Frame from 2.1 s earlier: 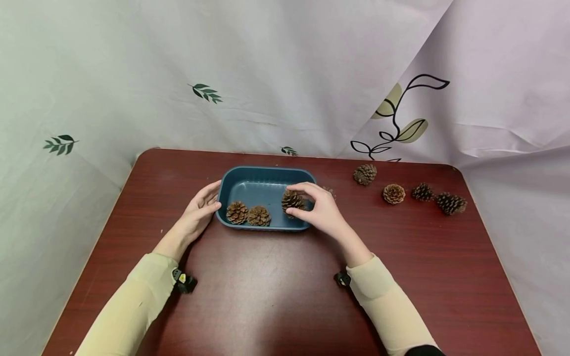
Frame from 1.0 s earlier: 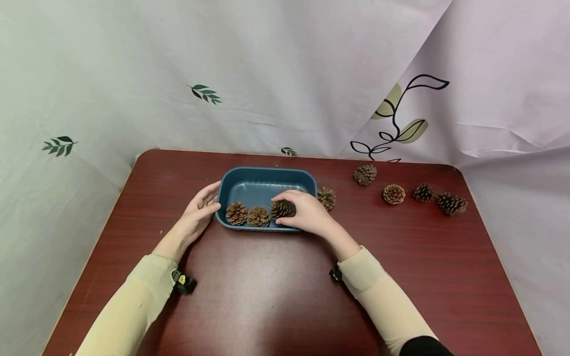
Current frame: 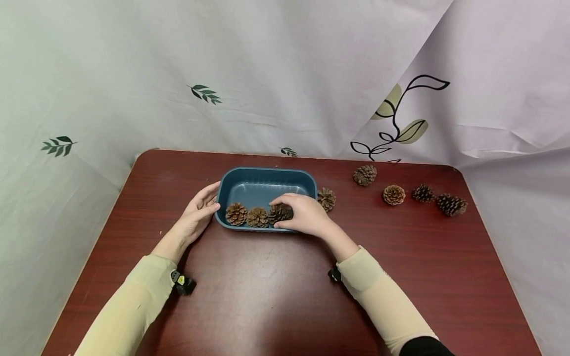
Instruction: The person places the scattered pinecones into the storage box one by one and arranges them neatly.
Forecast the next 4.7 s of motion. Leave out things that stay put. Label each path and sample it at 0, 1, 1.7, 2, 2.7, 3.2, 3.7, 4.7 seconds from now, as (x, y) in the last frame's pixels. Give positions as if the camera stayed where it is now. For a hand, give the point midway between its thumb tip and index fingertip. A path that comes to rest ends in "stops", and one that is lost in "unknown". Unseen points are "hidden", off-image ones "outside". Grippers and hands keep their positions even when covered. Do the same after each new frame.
right hand: (267, 217) (268, 215) (269, 213) (279, 202) (316, 189) (325, 193) stops

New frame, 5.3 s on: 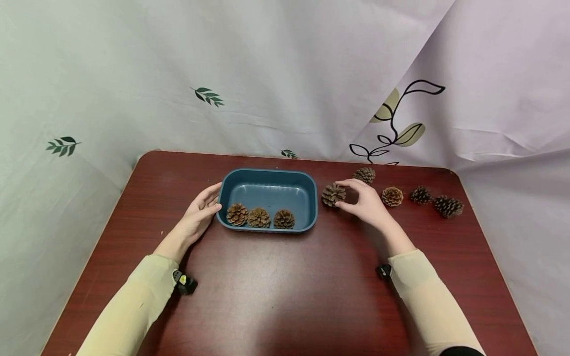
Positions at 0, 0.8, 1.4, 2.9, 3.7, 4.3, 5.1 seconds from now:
round open-scaled pinecone: (334, 195) (328, 188) (311, 196) (302, 209) (301, 210) (300, 213) (300, 215)
right hand: (333, 193) (327, 188) (308, 196) (297, 210) stops

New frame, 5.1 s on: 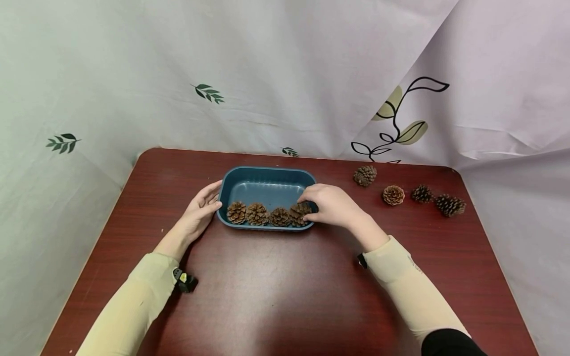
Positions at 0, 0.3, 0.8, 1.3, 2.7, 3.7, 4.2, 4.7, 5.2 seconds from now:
right hand: (297, 213) (297, 212) (297, 210) (309, 200) (361, 181) (373, 170) (372, 172) stops

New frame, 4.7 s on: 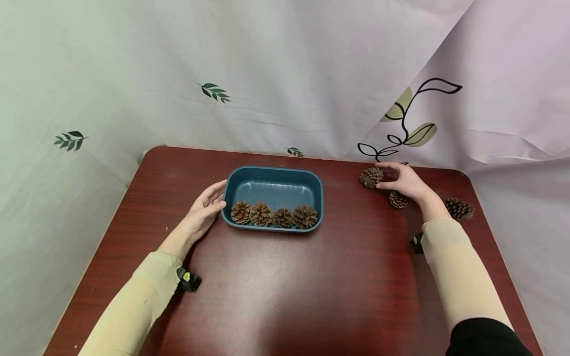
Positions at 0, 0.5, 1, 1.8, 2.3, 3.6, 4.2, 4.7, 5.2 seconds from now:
large oval pinecone: (371, 178) (371, 178) (369, 178) (365, 175) (363, 173) (326, 176) (304, 179) (288, 182) (272, 184)
right hand: (375, 174) (375, 175) (375, 175) (372, 173) (369, 170) (331, 172) (306, 176) (287, 180) (271, 182)

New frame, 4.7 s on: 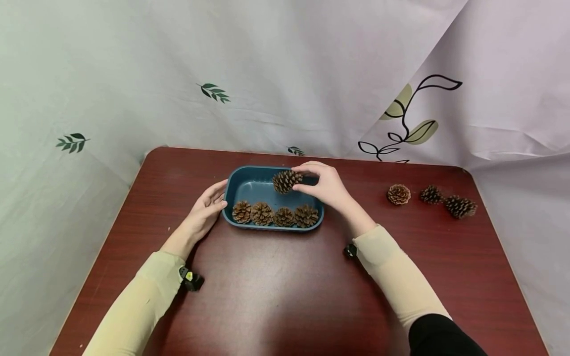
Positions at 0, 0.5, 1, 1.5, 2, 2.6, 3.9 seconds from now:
large oval pinecone: (288, 181) (272, 183) (262, 186) (255, 187) (247, 189) stops
right hand: (287, 179) (271, 181) (259, 183) (247, 184) (240, 187) (240, 184) (253, 185)

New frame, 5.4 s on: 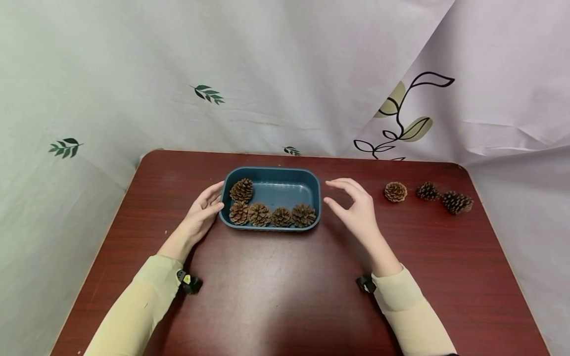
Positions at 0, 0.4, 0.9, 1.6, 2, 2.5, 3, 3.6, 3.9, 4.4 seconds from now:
small light brown pinecone: (395, 192) (395, 192) (395, 192) (395, 192) (394, 191) (393, 191) (394, 190) (393, 190) (387, 189) (372, 183)
right hand: (323, 191) (341, 193) (365, 194) (395, 191) (398, 189) (395, 188) (394, 188) (392, 188) (386, 186) (370, 181)

